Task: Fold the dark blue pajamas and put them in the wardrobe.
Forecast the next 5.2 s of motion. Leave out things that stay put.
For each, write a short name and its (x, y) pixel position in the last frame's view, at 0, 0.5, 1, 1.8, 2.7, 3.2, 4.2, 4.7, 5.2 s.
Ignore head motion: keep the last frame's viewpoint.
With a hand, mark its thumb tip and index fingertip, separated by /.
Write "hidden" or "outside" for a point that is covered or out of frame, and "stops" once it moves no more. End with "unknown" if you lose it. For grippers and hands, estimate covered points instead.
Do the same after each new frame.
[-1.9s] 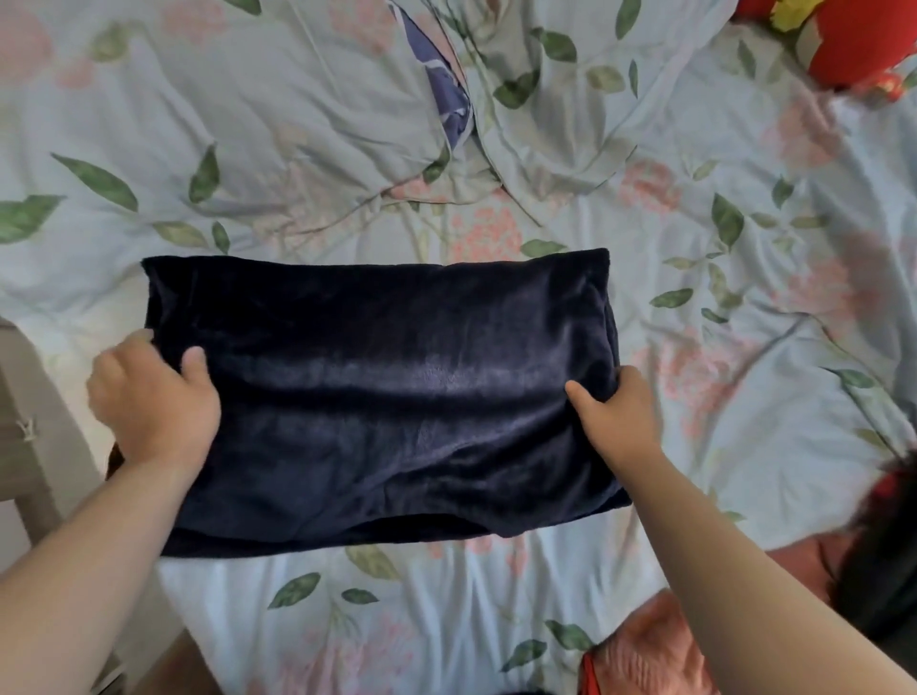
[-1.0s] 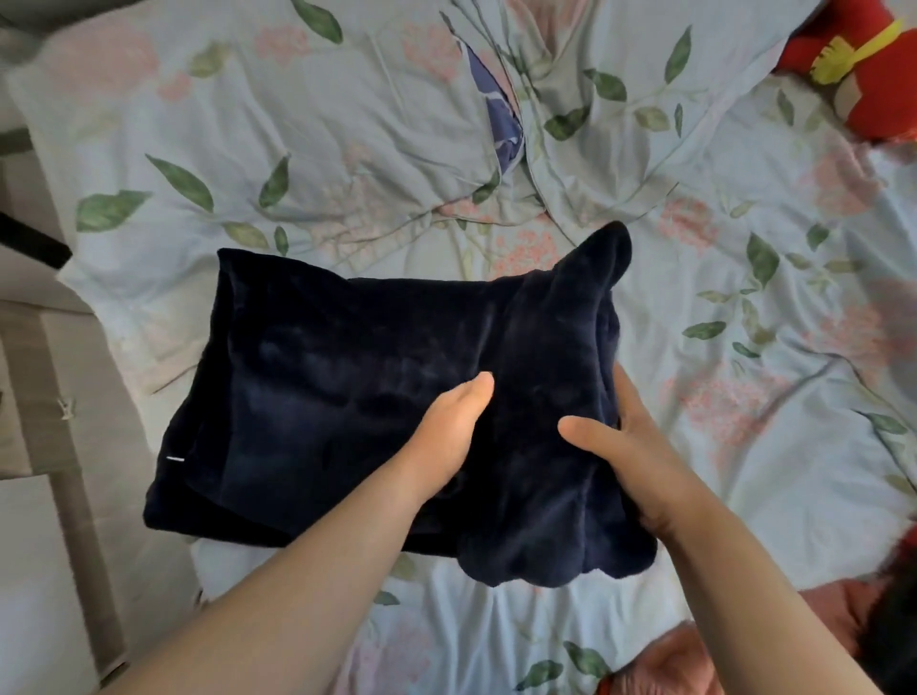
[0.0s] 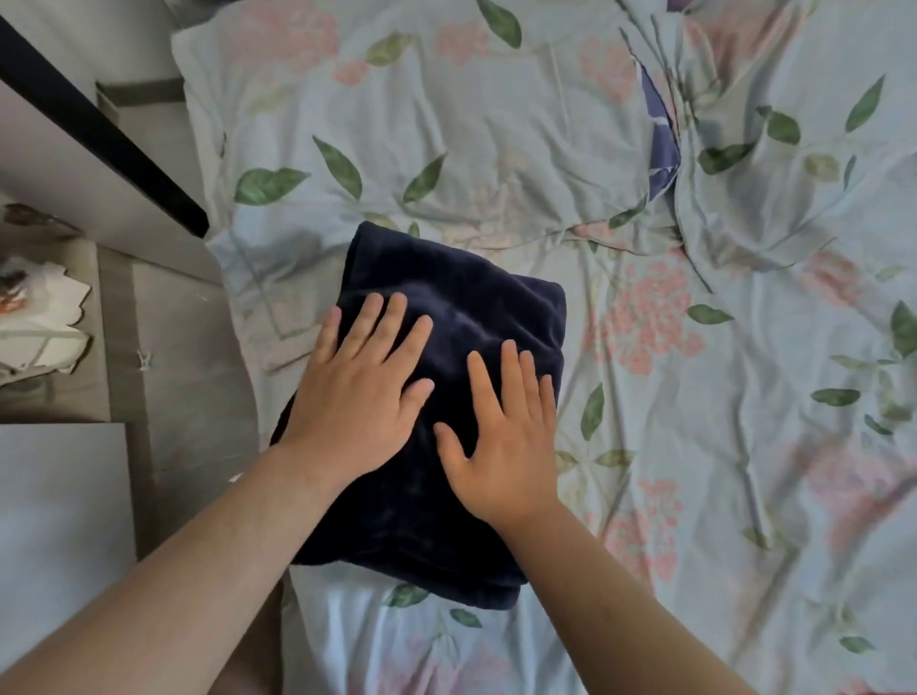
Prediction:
left hand: (423, 376)/(414, 317) (401, 394)/(395, 334) (385, 371)/(334, 330) (370, 365)/(337, 363) stops
right hand: (442, 422)/(477, 357) (440, 419)/(487, 359) (447, 414)/(489, 354) (487, 397)/(517, 414) (489, 399)/(522, 410) (495, 397)/(523, 412) unknown

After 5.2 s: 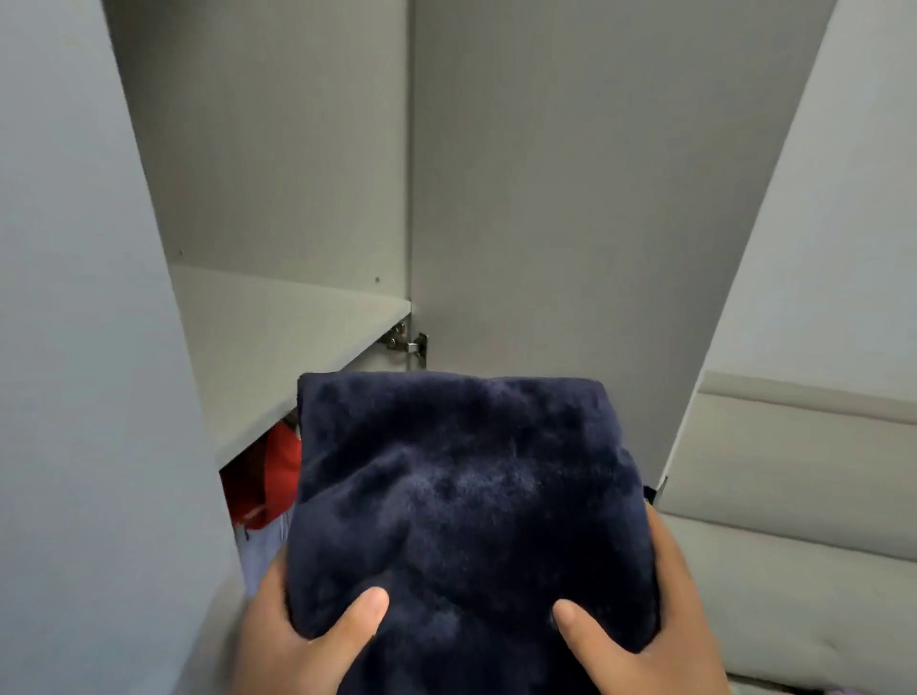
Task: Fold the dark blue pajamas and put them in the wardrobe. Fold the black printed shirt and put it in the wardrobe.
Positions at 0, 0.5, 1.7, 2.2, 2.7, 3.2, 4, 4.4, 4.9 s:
dark blue velvet pajamas: (473, 552) (361, 275) (408, 208) (327, 240) (239, 240) (194, 228) (210, 242) stops
left hand: (401, 603)/(348, 530) (291, 234)/(231, 238) (382, 295)/(277, 240) (286, 260)/(203, 245) (195, 242)/(106, 237) (142, 247)/(61, 240) (217, 314)/(96, 285) (306, 329)/(241, 331) (486, 589)/(482, 576)
right hand: (554, 615)/(617, 491) (467, 217)/(516, 144) (379, 275)/(374, 231) (298, 261)/(319, 230) (234, 250)/(271, 228) (194, 249)/(231, 230) (270, 292)/(286, 286) (359, 331)/(361, 323) (578, 596)/(573, 568)

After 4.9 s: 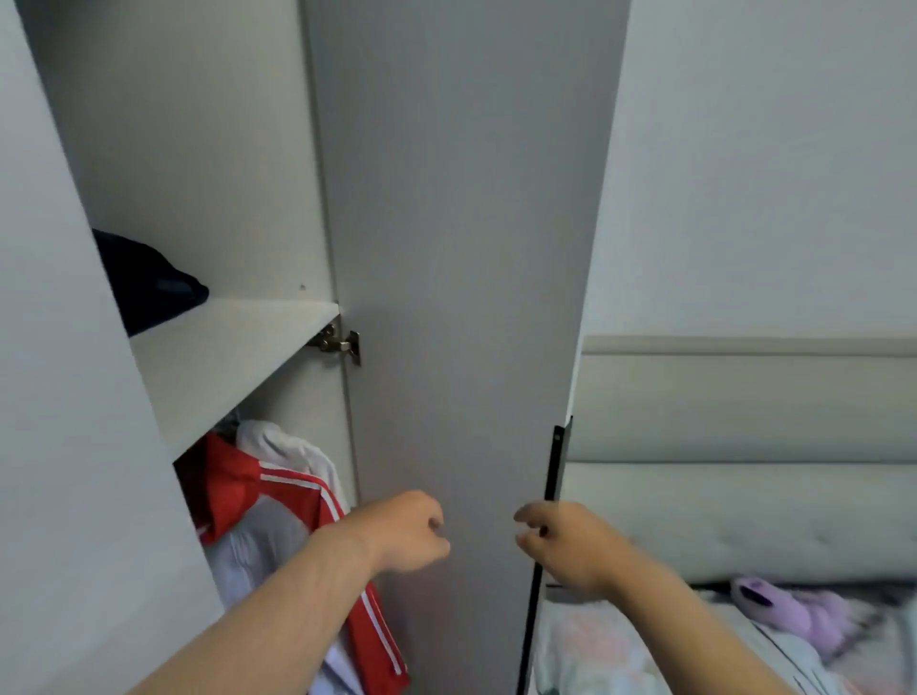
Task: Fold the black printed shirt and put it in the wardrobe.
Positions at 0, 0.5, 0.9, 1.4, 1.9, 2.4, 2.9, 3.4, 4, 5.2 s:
left hand: (439, 542)/(436, 536) (629, 570)/(636, 568) (691, 541)/(699, 532) (824, 667)/(850, 664) outside unknown
right hand: (517, 531)/(513, 513) (711, 597)/(702, 572) (788, 602)/(785, 582) outside unknown

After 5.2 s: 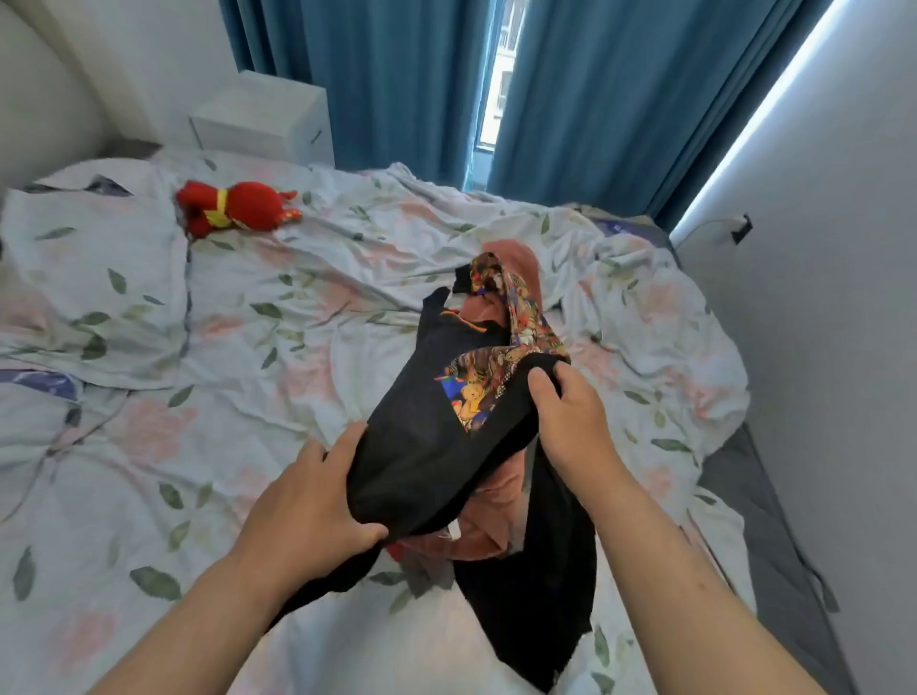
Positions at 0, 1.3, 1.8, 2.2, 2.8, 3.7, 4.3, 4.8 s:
black shirt with teddy bear print: (458, 437) outside outside outside outside hidden outside outside
right hand: (526, 366)/(528, 390) outside outside unknown

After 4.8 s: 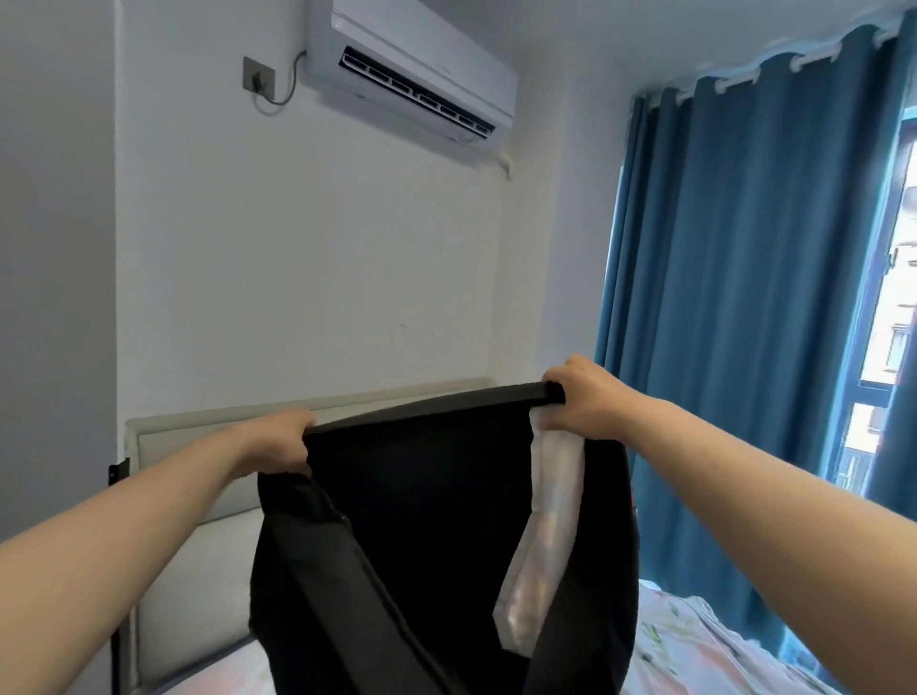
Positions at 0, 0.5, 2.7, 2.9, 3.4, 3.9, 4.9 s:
black shirt with teddy bear print: (444, 559) (403, 592) outside outside outside outside outside
left hand: (303, 470)/(310, 455) (267, 468)/(285, 465) outside outside outside outside outside
right hand: (539, 414)/(548, 409) (541, 471)/(547, 470) outside outside outside outside (521, 643)/(541, 623)

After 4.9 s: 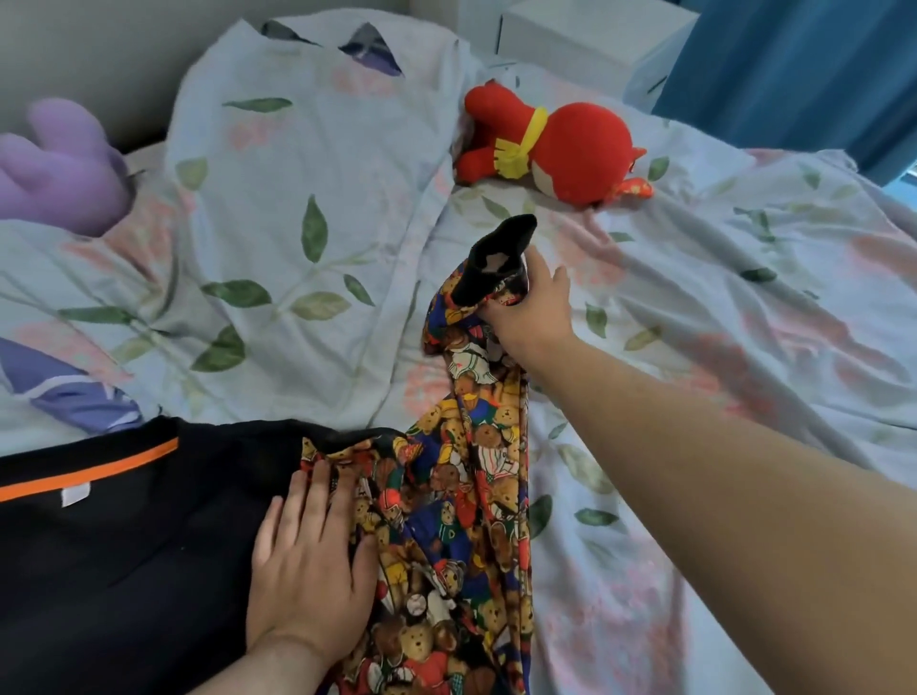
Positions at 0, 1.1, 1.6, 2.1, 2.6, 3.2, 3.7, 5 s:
black shirt with teddy bear print: (215, 573) (371, 583) (366, 592) (275, 621) outside outside outside hidden
left hand: (362, 537)/(338, 483) (363, 531)/(332, 473) (365, 531)/(334, 475) (383, 537)/(339, 471) (592, 647)/(526, 476) outside outside unknown
right hand: (477, 297)/(531, 240) (855, 488)/(858, 451) outside/(849, 456) (916, 473)/(865, 457) outside outside outside unknown

